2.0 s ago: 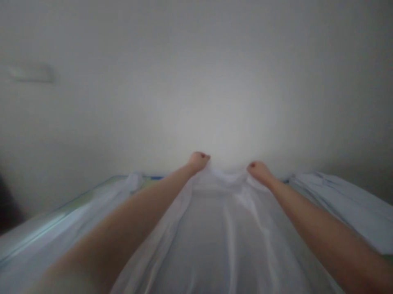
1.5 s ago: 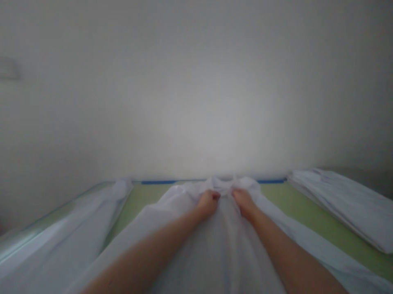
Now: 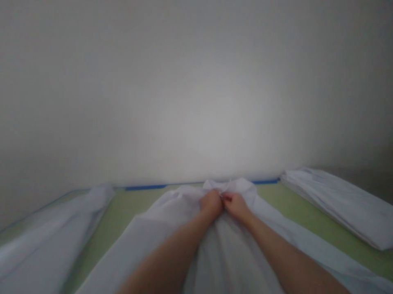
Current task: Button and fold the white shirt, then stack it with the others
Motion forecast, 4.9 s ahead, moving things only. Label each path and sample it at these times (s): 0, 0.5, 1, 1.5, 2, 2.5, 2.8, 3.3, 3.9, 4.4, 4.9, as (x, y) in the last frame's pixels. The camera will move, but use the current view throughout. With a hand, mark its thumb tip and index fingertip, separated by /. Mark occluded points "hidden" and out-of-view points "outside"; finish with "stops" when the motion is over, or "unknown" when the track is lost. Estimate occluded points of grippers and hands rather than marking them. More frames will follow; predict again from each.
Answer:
white button-up shirt: (222, 247) (221, 242) (222, 246) (223, 250) (223, 254) stops
right hand: (222, 200)/(218, 201) (225, 194)/(223, 198) (225, 196)/(224, 199) (229, 194)/(226, 195) (226, 196)/(225, 199) (228, 197)/(228, 200) (225, 198)/(226, 204) (229, 196)/(227, 205) (225, 198)/(224, 198) (227, 197)/(225, 199) (228, 195)/(226, 199)

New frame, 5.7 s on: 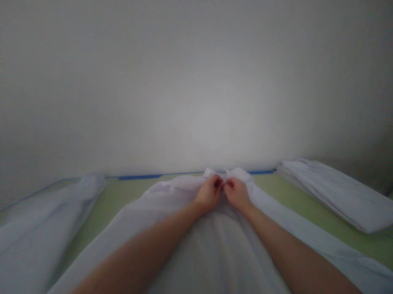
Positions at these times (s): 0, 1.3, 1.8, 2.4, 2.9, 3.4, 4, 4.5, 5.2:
white button-up shirt: (220, 242) (215, 246) (221, 255) (220, 242) (219, 246) (220, 248) (221, 251) (220, 252) (224, 254)
right hand: (226, 185)/(225, 188) (226, 196)/(228, 199) (241, 202)/(245, 205) (228, 194)/(229, 200) (225, 199)/(228, 206) (225, 201)/(229, 209) (226, 203)/(225, 208) (223, 200)/(221, 203) (229, 197)/(230, 204)

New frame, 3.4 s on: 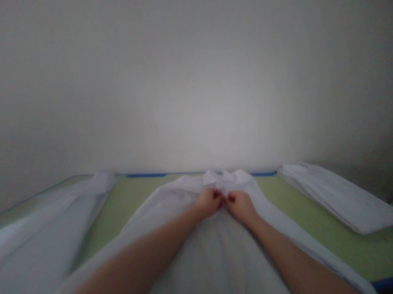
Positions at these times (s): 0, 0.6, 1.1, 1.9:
right hand: (226, 199)/(230, 207) (228, 201)/(226, 206) (225, 198)/(223, 201) (231, 196)/(231, 202)

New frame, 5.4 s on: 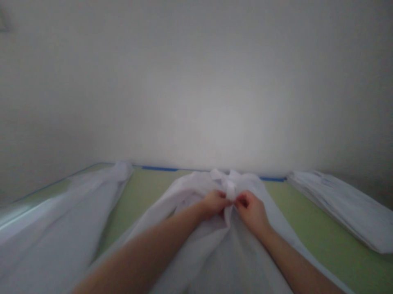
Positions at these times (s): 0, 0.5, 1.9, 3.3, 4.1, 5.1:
right hand: (236, 202)/(237, 202) (238, 206)/(235, 197) (235, 209)/(232, 205) (234, 211)/(233, 211) (234, 208)/(237, 211) (236, 208)/(238, 210)

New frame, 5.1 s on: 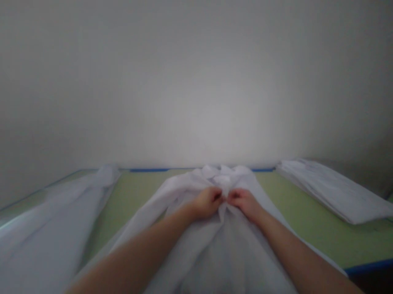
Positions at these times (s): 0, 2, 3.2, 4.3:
white button-up shirt: (221, 240) (230, 252) (222, 240) (221, 242)
left hand: (223, 200)/(219, 204) (205, 201)/(212, 195) (227, 218)/(228, 210) (227, 220)/(227, 215)
right hand: (227, 201)/(229, 203) (276, 209)/(282, 218) (240, 218)/(240, 219) (230, 222)/(227, 225)

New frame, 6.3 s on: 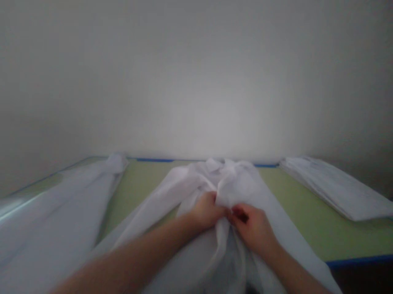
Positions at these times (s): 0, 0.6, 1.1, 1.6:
white button-up shirt: (224, 232) (226, 232) (225, 235) (234, 230)
right hand: (232, 216)/(230, 216) (236, 214)/(233, 220) (234, 215)/(235, 224) (260, 208)/(254, 206)

